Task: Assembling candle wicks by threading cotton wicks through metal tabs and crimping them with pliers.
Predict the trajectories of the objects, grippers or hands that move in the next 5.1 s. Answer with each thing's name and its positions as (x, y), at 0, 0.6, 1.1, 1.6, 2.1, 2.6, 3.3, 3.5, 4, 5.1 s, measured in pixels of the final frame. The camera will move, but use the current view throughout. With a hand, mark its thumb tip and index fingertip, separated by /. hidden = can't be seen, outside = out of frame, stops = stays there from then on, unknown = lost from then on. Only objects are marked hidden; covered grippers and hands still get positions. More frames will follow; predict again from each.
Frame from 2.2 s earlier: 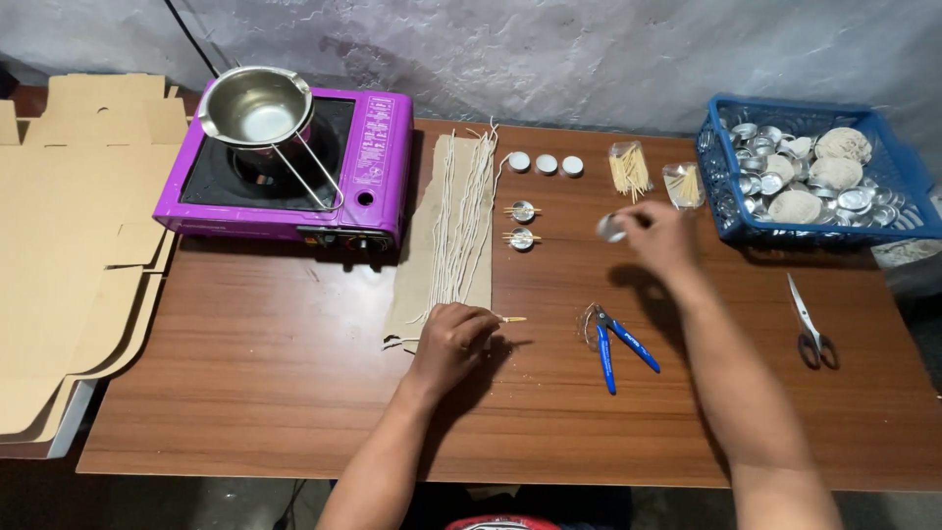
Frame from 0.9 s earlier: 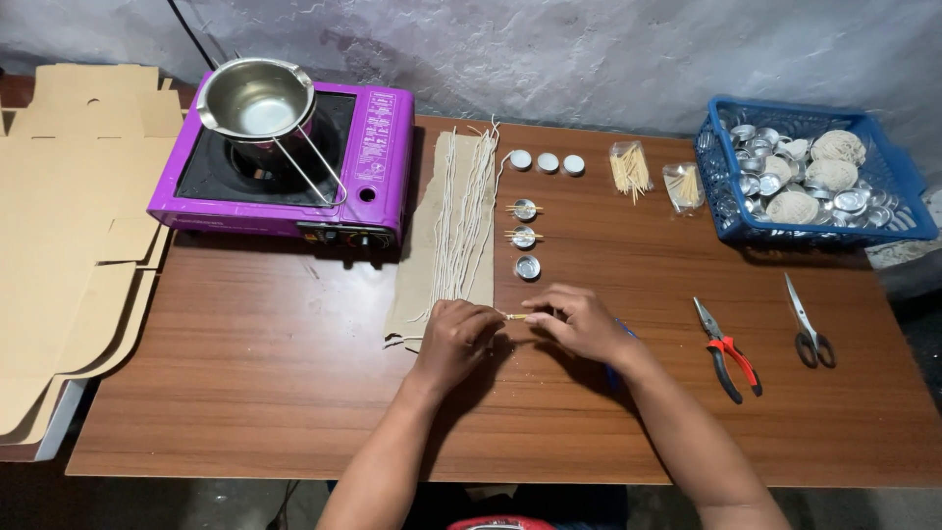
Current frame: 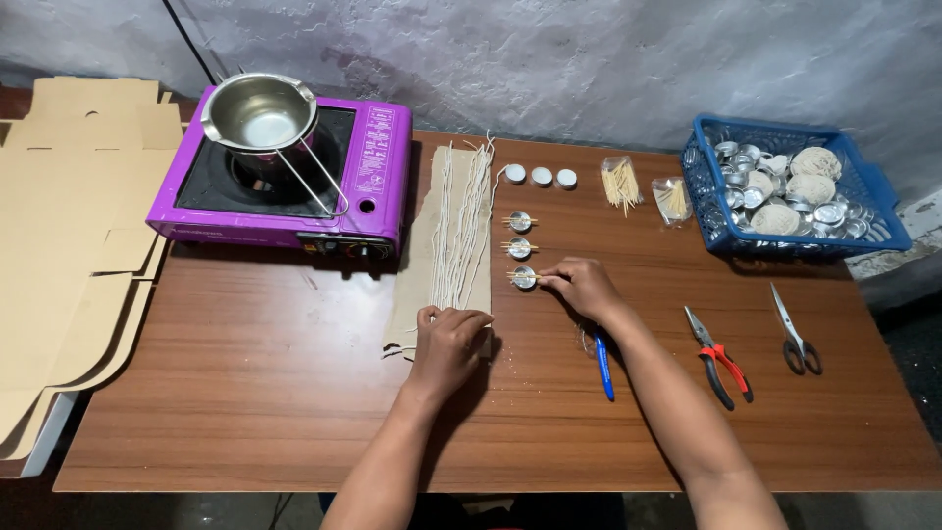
black-handled scissors: (792, 334) (792, 334) (792, 334) (792, 334) (792, 334) (792, 334) (789, 329) (743, 327) (537, 413) (524, 403)
white cotton wick string: hidden hidden hidden hidden hidden hidden (487, 357) (494, 356) (499, 356) (507, 366)
left hand: (484, 330)/(492, 321) (443, 308)/(449, 301) (409, 348)/(413, 337) (414, 347)/(409, 333) (413, 344)/(413, 336) (411, 348)/(409, 348) (484, 367)/(478, 356) (496, 364)/(486, 356) (504, 368)/(492, 355) (497, 370)/(502, 369)
right hand: (541, 280)/(539, 274) (554, 284)/(551, 269) (608, 333)/(603, 321) (677, 361)/(671, 347) (681, 368)/(675, 355) (755, 379)/(751, 361) (788, 354)/(793, 339) (729, 359)/(736, 336) (540, 441)/(534, 429) (520, 427)/(517, 415)

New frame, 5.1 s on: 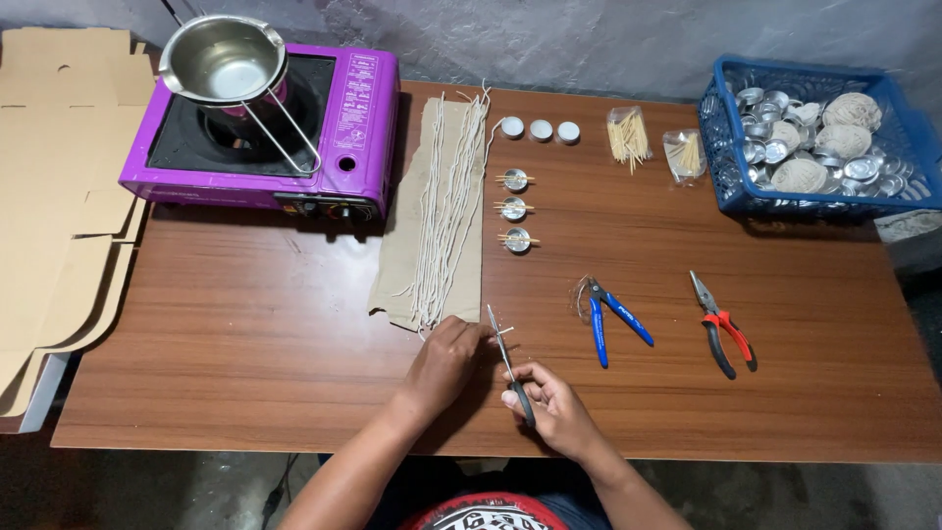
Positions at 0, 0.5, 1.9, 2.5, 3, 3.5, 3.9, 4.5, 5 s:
black-handled scissors: (511, 372) (514, 371) (531, 367) (788, 290) (776, 277) (782, 293) stops
pair of wooden toothpicks: hidden hidden hidden hidden hidden hidden hidden (640, 164) (598, 222)
left hand: (485, 338)/(490, 337) (489, 340)/(494, 336) (489, 334)/(487, 330) (422, 303)/(427, 292) (447, 306)/(446, 294) (441, 306)/(439, 292) (446, 310)/(443, 294) (445, 310)/(441, 294) (466, 325)/(466, 309)
right hand: (507, 395)/(505, 384) (510, 394)/(509, 385) (527, 387)/(520, 339) (791, 317)/(793, 296) (777, 286)/(772, 279) (638, 169)/(645, 165) (636, 166)/(629, 173) (652, 176)/(645, 190) (607, 241)/(608, 247)

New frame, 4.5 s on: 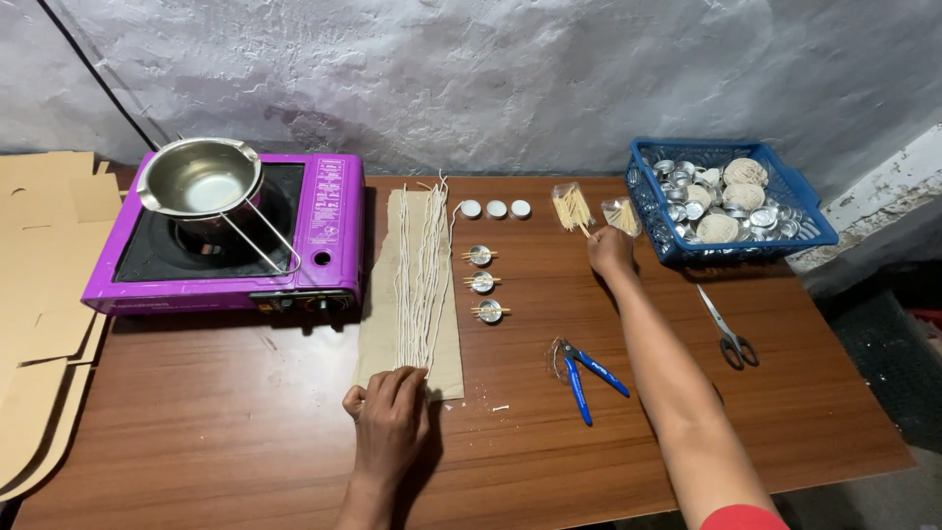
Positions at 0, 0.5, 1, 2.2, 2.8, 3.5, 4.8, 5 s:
pair of wooden toothpicks: (586, 231) (559, 288) (505, 362) (509, 375) (508, 381) (510, 386) (498, 374) (500, 374)
tangle of thin wire: (556, 356) (556, 356) (556, 356) (556, 356) (556, 356) (556, 356) (563, 352) (566, 335)
left hand: (430, 389)/(424, 374) (452, 402)/(450, 386) (506, 363)/(497, 354) (500, 366)/(492, 350) (503, 371)/(496, 355) (500, 391)/(500, 385) (488, 383)/(487, 379) (488, 385)/(488, 381)
right hand: (598, 240)/(595, 253) (571, 304)/(572, 309) (521, 376)/(518, 371) (518, 386)/(513, 376) (517, 393)/(514, 386) (522, 387)/(519, 386) (562, 339)/(559, 337) (581, 317)/(580, 322)

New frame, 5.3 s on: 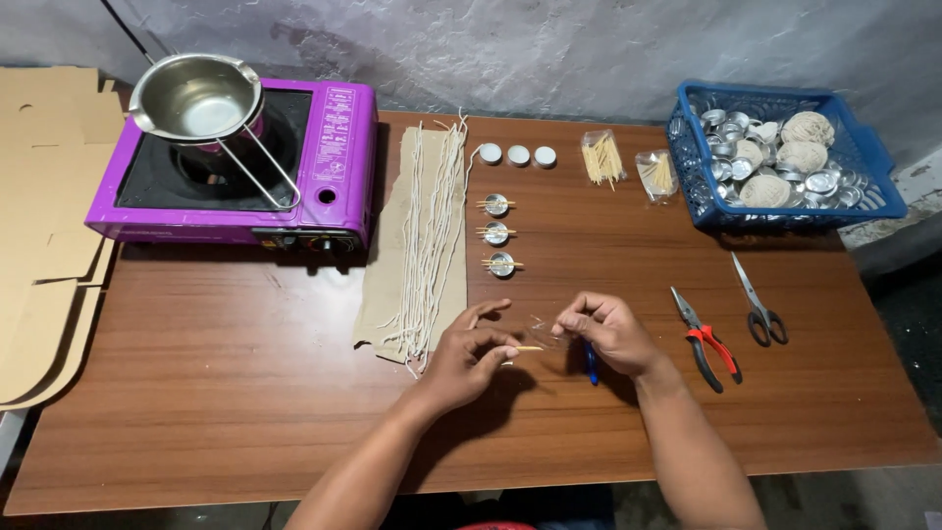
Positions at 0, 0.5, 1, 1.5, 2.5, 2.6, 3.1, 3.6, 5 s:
pair of wooden toothpicks: (523, 349) (515, 340) (518, 335) (512, 322) (524, 340) (524, 340) (517, 331) (518, 328) (523, 347)
tangle of thin wire: (545, 330) (530, 334) (536, 333) (543, 342) (535, 349) (534, 350) (544, 331) (529, 344) (529, 319)
right hand: (560, 317)/(563, 324) (594, 280)/(588, 285) (585, 294)/(582, 299) (545, 329)/(539, 319) (540, 329)/(536, 328) (538, 327)/(534, 326) (548, 321)/(539, 313) (525, 338)/(520, 336) (527, 348)/(520, 349)

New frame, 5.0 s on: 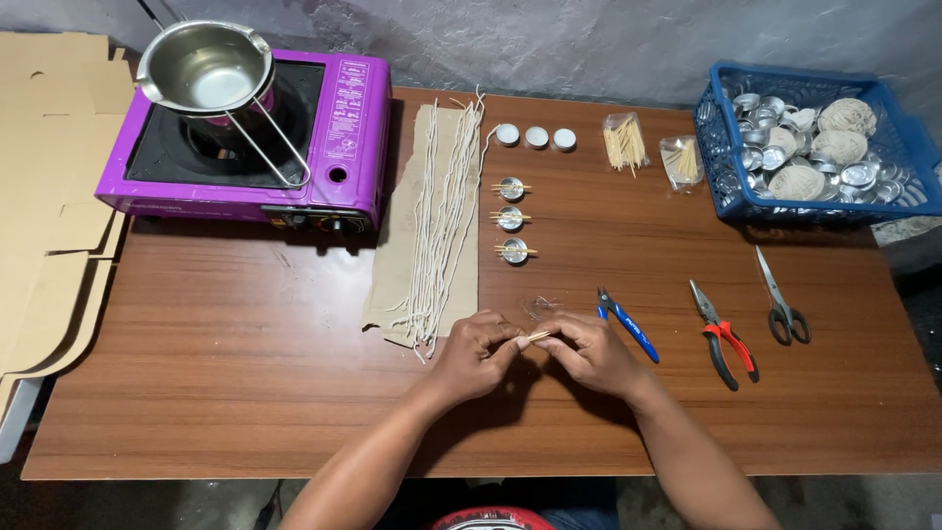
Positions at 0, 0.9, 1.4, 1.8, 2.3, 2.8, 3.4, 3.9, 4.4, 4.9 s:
pair of wooden toothpicks: (534, 337) (528, 340) (530, 323) (534, 331) (535, 367) (533, 343) (533, 324) stops
tangle of thin wire: (542, 309) hidden hidden hidden (555, 318) (559, 313) (564, 307) (567, 307) (562, 299) (561, 298)
blue-handled wire cutters: (618, 321) (618, 321) (618, 321) (618, 321) (618, 321) (618, 321) (618, 321) (616, 326) (582, 387) (563, 380)
left hand: (525, 339)/(532, 339) (519, 344)/(521, 342) (521, 332)/(529, 330) (524, 339)/(531, 337) (525, 372)/(530, 369) (527, 346)/(534, 345) (527, 333)/(531, 325) stops
right hand: (538, 338)/(530, 339) (530, 341)/(529, 338) (534, 336)/(528, 332) (540, 336)/(536, 337) (539, 357)/(533, 358) (536, 342)/(535, 343) (543, 339)/(545, 340) (590, 351)/(634, 315) (601, 382)/(554, 372) (573, 368)/(533, 369)

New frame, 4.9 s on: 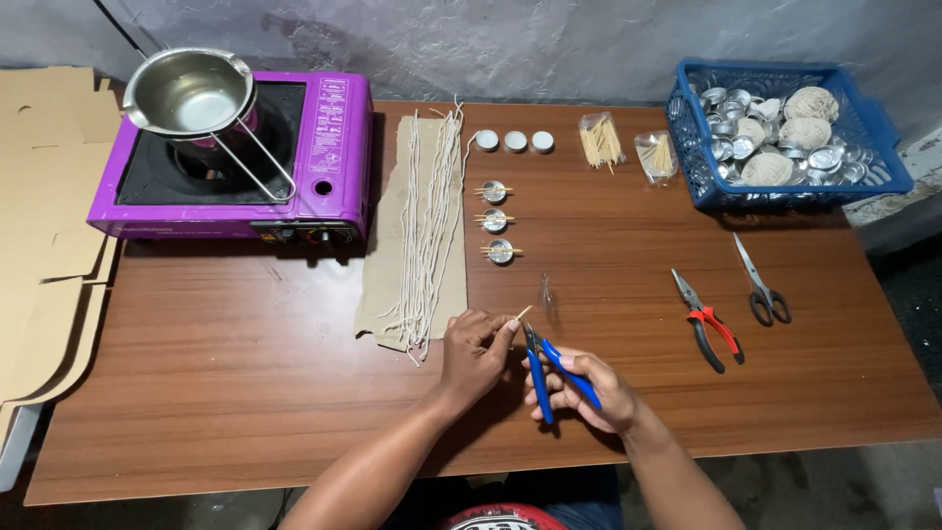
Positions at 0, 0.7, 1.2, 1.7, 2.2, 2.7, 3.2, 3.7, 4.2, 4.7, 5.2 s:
pair of wooden toothpicks: (520, 315) (520, 314) (521, 316) (523, 320) (529, 341) (529, 336) (526, 333) (532, 344) (523, 324) (524, 329) (528, 336)
tangle of thin wire: (546, 291) (546, 297) (542, 304) (597, 258) stops
blue-handled wire cutters: (551, 368) (551, 367) (547, 372) (626, 304) (635, 297) stops
left hand: (516, 325)/(519, 322) (517, 325)/(521, 324) (518, 326)/(524, 329) (516, 330)/(521, 326) (521, 349)/(528, 344) (521, 343)/(525, 339) (524, 347)/(528, 341) (523, 353)/(526, 347) (513, 330)/(511, 328) (516, 332)/(513, 335) (517, 341)/(517, 339)
right hand: (562, 358)/(525, 363) (561, 360)/(528, 363) (552, 361)/(532, 369) (619, 316)/(638, 311) (573, 324)/(567, 310) (536, 346)/(531, 340) (530, 340)/(526, 334) stops

